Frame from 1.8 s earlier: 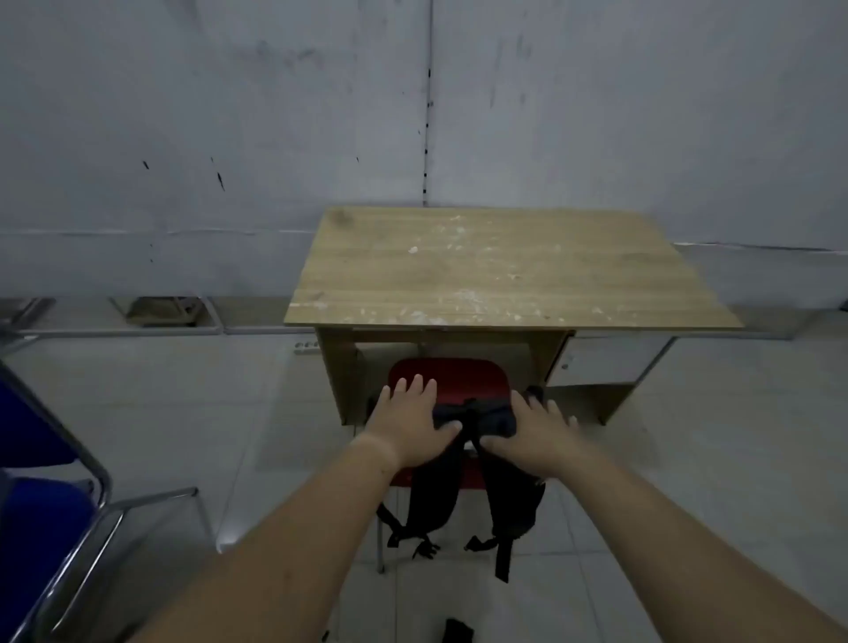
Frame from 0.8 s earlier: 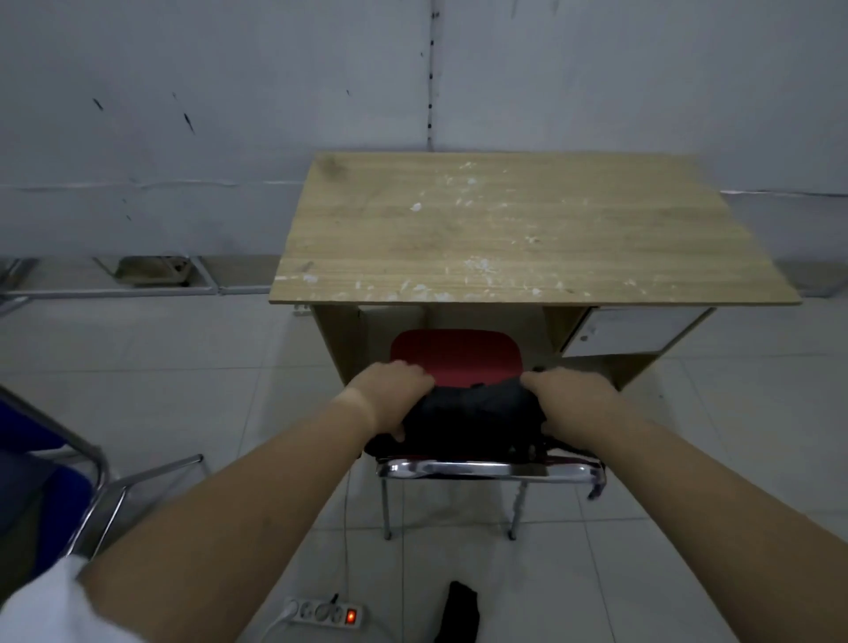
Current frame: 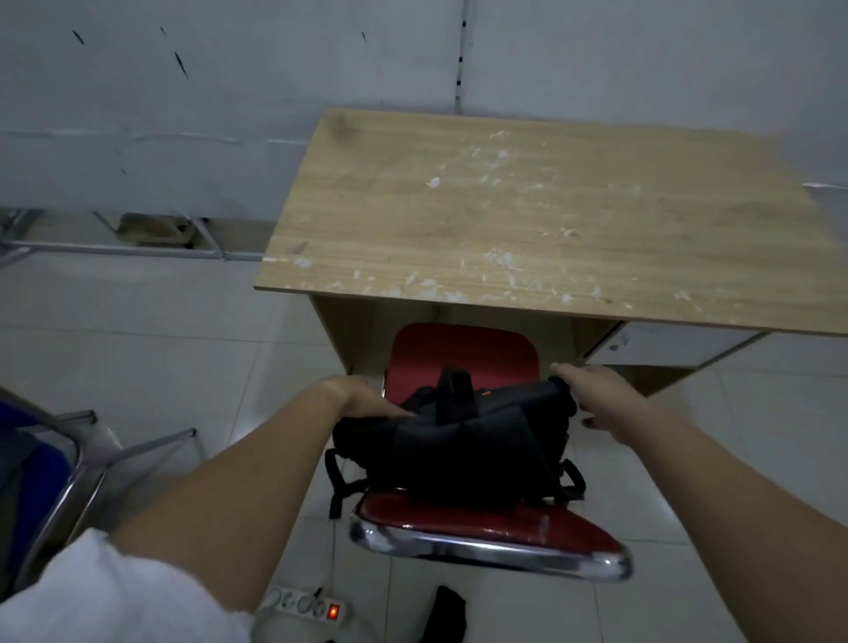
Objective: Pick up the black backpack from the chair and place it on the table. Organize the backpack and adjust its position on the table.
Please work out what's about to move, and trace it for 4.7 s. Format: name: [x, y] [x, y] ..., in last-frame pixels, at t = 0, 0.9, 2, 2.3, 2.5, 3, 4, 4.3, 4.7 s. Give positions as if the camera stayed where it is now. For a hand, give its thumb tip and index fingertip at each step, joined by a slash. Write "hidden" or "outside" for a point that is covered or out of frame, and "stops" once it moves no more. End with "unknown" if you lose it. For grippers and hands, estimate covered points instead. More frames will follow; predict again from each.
black backpack: [457, 444] [469, 438] [185, 174] [244, 97] [287, 67] [338, 26] [388, 169] [375, 151] [382, 162]
left hand: [420, 412]/[374, 392] [392, 393]/[402, 388] [117, 100]/[133, 108] [164, 10]/[178, 1] outside outside [271, 210]/[255, 229] [312, 133]/[312, 129] [288, 192]/[264, 160]
right hand: [546, 366]/[559, 385] [542, 413]/[521, 402] [294, 48]/[279, 45] outside/[327, 1] outside outside [440, 149]/[472, 190] [423, 155]/[432, 159] [426, 217]/[460, 213]

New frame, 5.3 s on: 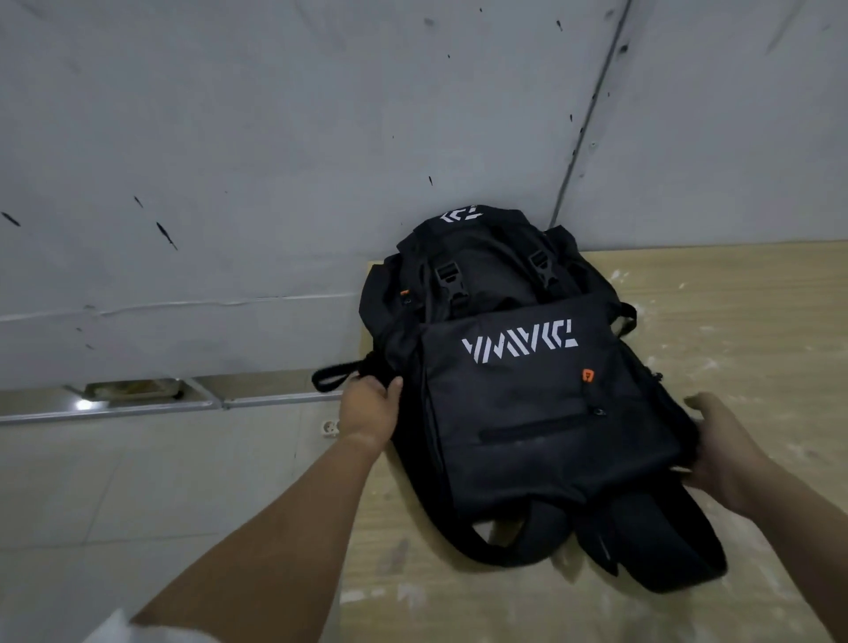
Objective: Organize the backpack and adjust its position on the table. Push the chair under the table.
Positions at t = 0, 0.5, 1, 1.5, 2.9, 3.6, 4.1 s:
black backpack: [519, 371] [521, 374] [501, 354] [501, 365] [516, 371] stops
left hand: [397, 380]/[387, 402] [415, 464]/[399, 441] [463, 365]/[428, 357] [496, 424]/[468, 361] unknown
right hand: [677, 403]/[648, 421] [643, 384]/[641, 424] [546, 394]/[603, 337] [546, 404]/[561, 357] outside unknown

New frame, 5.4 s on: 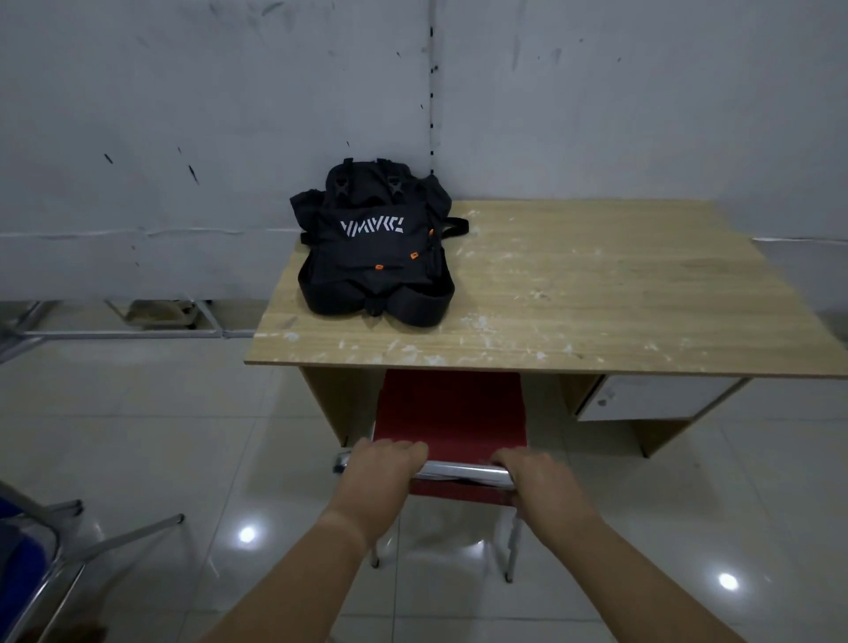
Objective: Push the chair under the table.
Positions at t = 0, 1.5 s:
red chair with chrome frame: [448, 451] [471, 429]
left hand: [394, 479]/[411, 479] [432, 371]/[444, 361]
right hand: [514, 486]/[487, 468] [533, 378]/[515, 368]

